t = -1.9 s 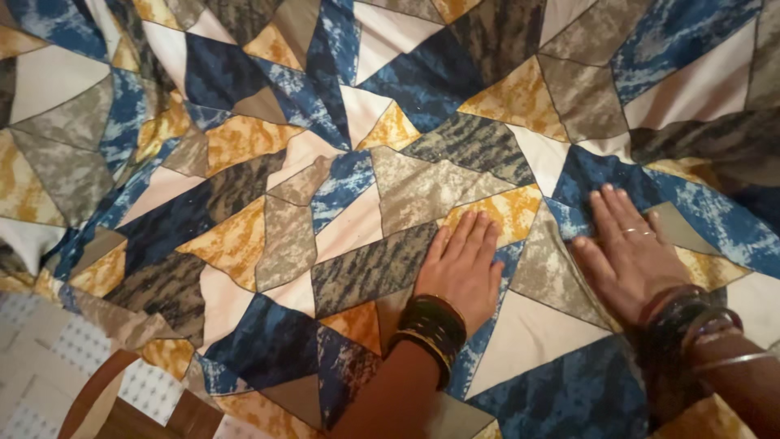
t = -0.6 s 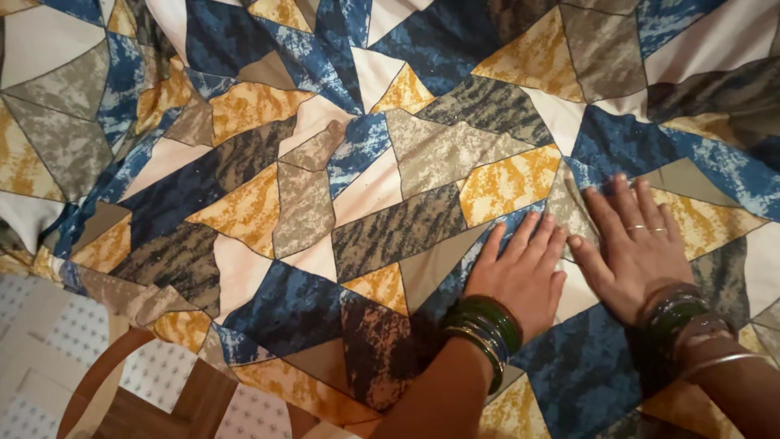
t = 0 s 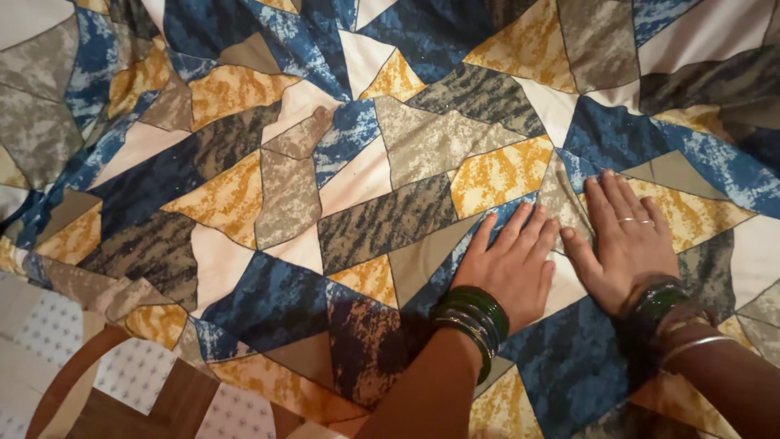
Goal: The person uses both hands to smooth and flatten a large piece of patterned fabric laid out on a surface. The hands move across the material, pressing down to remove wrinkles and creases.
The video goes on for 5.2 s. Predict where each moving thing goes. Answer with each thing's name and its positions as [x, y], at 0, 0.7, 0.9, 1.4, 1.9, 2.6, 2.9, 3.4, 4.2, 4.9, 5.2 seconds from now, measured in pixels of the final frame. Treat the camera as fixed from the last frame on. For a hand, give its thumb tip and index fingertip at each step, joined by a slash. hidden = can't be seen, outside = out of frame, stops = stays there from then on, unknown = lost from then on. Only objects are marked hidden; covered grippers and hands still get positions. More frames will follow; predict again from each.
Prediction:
blue, yellow and grey geometric patterned fabric cover: [402, 183] [428, 229] [429, 242] [431, 257] [383, 235] [298, 214] [261, 214] [244, 207] [182, 201] [168, 195] [158, 198]
left hand: [551, 265]/[552, 221] [527, 358]/[514, 306] [522, 367]/[509, 313] [518, 372]/[504, 311] [400, 347]/[397, 294] [322, 316]/[325, 270] [265, 301]/[264, 257] [231, 306]/[230, 263] [165, 301]/[170, 263] [170, 293]/[182, 266] [159, 290]/[182, 267]
right hand: [567, 232]/[592, 180] outside/[491, 410] outside/[569, 374] outside/[519, 399] [470, 317]/[495, 256] [376, 256]/[399, 195] [306, 407]/[298, 333] [286, 237]/[307, 181] [212, 244]/[226, 186] [176, 270]/[193, 205] [192, 335]/[178, 298]

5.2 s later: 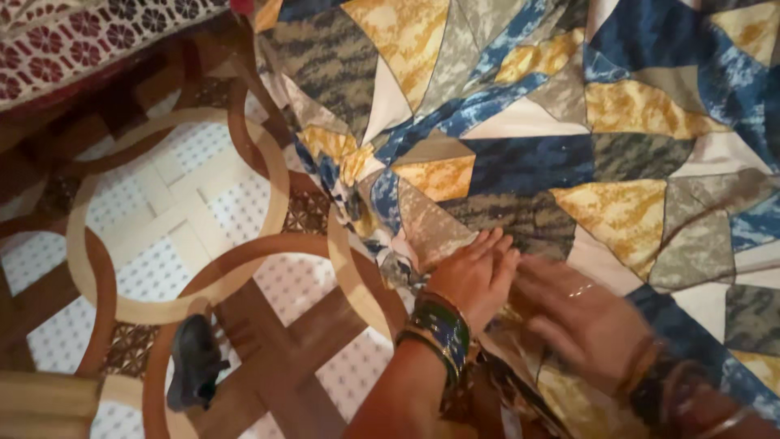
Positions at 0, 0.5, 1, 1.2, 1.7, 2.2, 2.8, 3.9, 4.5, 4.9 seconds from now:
blue, yellow and grey geometric patterned fabric cover: [567, 177] [563, 164] [569, 161] [574, 158] [582, 160] [559, 155] [540, 161] [568, 151] [554, 145] [547, 132]
left hand: [511, 257]/[504, 239] [522, 267]/[505, 232] [585, 294]/[560, 243] [586, 298]/[561, 246] [583, 298]/[558, 246] [551, 316]/[560, 262] [545, 317]/[557, 264] [543, 314]/[555, 260] [594, 239]/[597, 210] [581, 229]/[597, 186]
right hand: [540, 318]/[523, 273] [591, 237]/[617, 187] [593, 240]/[615, 189] [594, 240]/[615, 191] [596, 237]/[615, 191] [590, 246]/[627, 207] [595, 247]/[627, 211] [600, 245]/[631, 210] [606, 248]/[631, 214] [608, 249]/[633, 213]

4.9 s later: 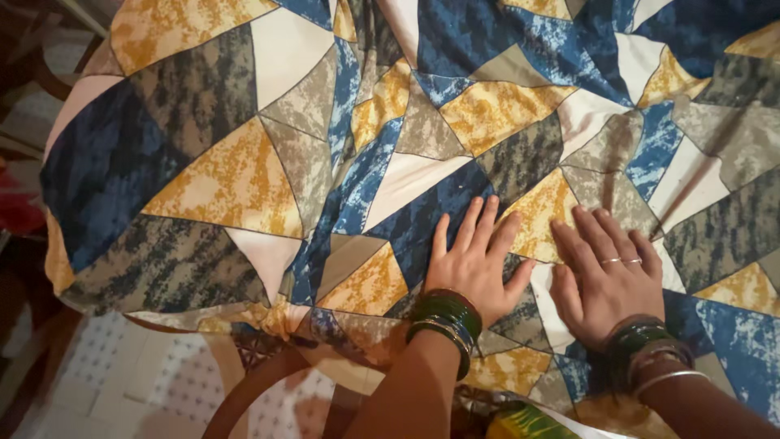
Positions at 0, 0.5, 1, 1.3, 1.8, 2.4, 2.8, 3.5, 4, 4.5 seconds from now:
blue, yellow and grey geometric patterned fabric cover: [439, 183] [438, 180] [450, 181] [450, 177] [437, 172] [419, 173] [423, 160] [429, 150] [427, 155] [414, 154]
left hand: [527, 260]/[514, 211] [526, 261]/[513, 211] [528, 262]/[513, 211] [528, 262]/[513, 211] [526, 261]/[514, 211] [525, 263]/[509, 214] [526, 263]/[510, 214] [524, 261]/[510, 213] [525, 262]/[511, 215] [451, 287]/[465, 236]
right hand: [562, 267]/[561, 222] [561, 266]/[560, 221] [562, 264]/[560, 223] [562, 264]/[561, 220] [560, 267]/[558, 220] [559, 269]/[556, 221] [559, 268]/[559, 223] [560, 267]/[560, 221] [563, 266]/[561, 220] [564, 266]/[573, 241]

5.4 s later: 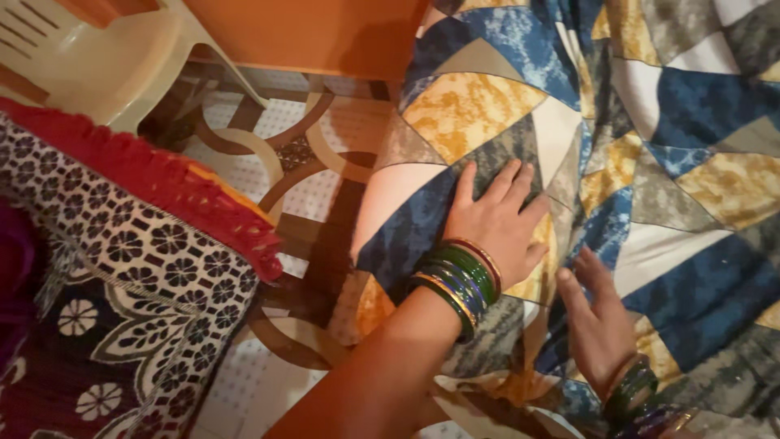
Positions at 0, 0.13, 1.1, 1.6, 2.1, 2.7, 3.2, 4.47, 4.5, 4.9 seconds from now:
blue, yellow and grey geometric patterned fabric cover: [585, 201] [579, 198] [576, 202] [588, 201] [592, 185] [580, 175] [577, 179] [600, 116] [599, 115] [594, 109]
left hand: [538, 249]/[540, 200] [530, 252]/[532, 201] [566, 257]/[548, 230] [563, 257]/[553, 243] [630, 292]/[612, 239] [653, 282]/[581, 235] [650, 289]/[579, 237] [662, 170]/[613, 135] [661, 166]/[610, 133] [666, 161]/[612, 120]
right hand: [564, 275]/[586, 252] [550, 272]/[567, 256] [578, 261]/[587, 261] [549, 279]/[566, 270] [594, 266]/[588, 216] [579, 226]/[581, 181] [582, 227]/[580, 184] [625, 147]/[627, 111] [627, 151]/[620, 120] [613, 115]/[638, 84]

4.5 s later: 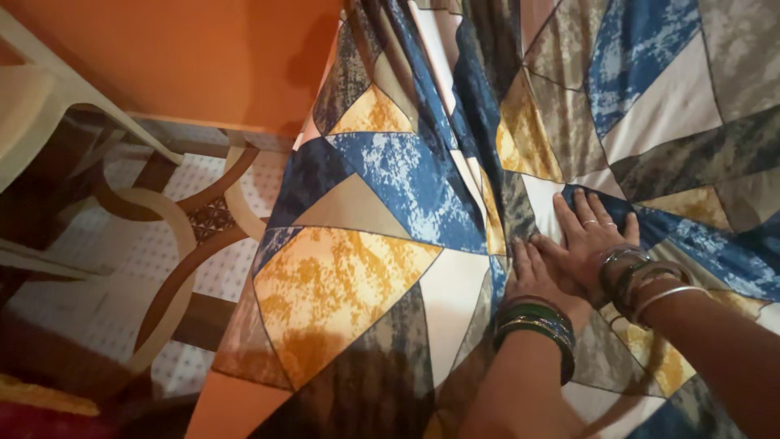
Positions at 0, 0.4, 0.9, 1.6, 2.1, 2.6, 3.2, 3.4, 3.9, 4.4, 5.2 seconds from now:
blue, yellow and grey geometric patterned fabric cover: [518, 219] [515, 206] [530, 212] [546, 200] [543, 211] [546, 222] [526, 188] [528, 191] [551, 196] [566, 190] [559, 184]
left hand: [587, 287]/[532, 238] [592, 273]/[534, 218] [571, 273]/[527, 210] [569, 258]/[546, 184] [528, 206]/[526, 184] [572, 251]/[571, 213] [554, 208]/[539, 183] [552, 205]/[539, 183] [592, 229]/[570, 199] [745, 278]/[715, 218] [725, 240]/[705, 203]
right hand: [550, 266]/[541, 223] [534, 217]/[557, 179] [571, 249]/[575, 209] [612, 224]/[646, 189] [636, 219]/[644, 193] [588, 255]/[591, 210] [562, 217]/[577, 185] [560, 211]/[575, 181] [626, 260]/[636, 221] [744, 247]/[773, 220] [727, 256]/[716, 235]

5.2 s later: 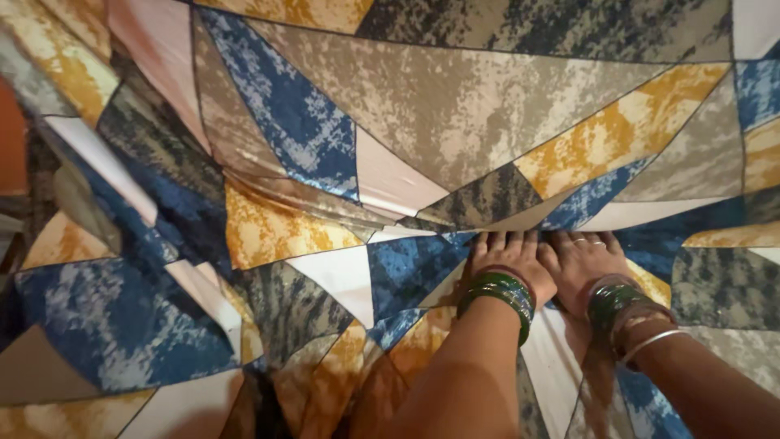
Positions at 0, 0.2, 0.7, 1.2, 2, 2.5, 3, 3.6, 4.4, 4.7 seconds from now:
blue, yellow and grey geometric patterned fabric cover: [396, 219] [400, 222] [438, 220] [474, 193] [528, 200] [562, 186] [566, 181] [583, 203] [628, 182] [638, 188]
left hand: [540, 261]/[527, 222] [544, 261]/[531, 221] [635, 292]/[633, 258] [646, 270]/[634, 225] [686, 294]/[684, 253] [720, 276]/[707, 229] [727, 267]/[712, 229] [779, 307]/[772, 261] outside outside
right hand: [551, 273]/[545, 249] [556, 248]/[558, 243] [661, 265]/[678, 236] [649, 266]/[647, 240] [720, 272]/[749, 238] [724, 272]/[728, 245] [727, 268]/[722, 245] outside outside outside

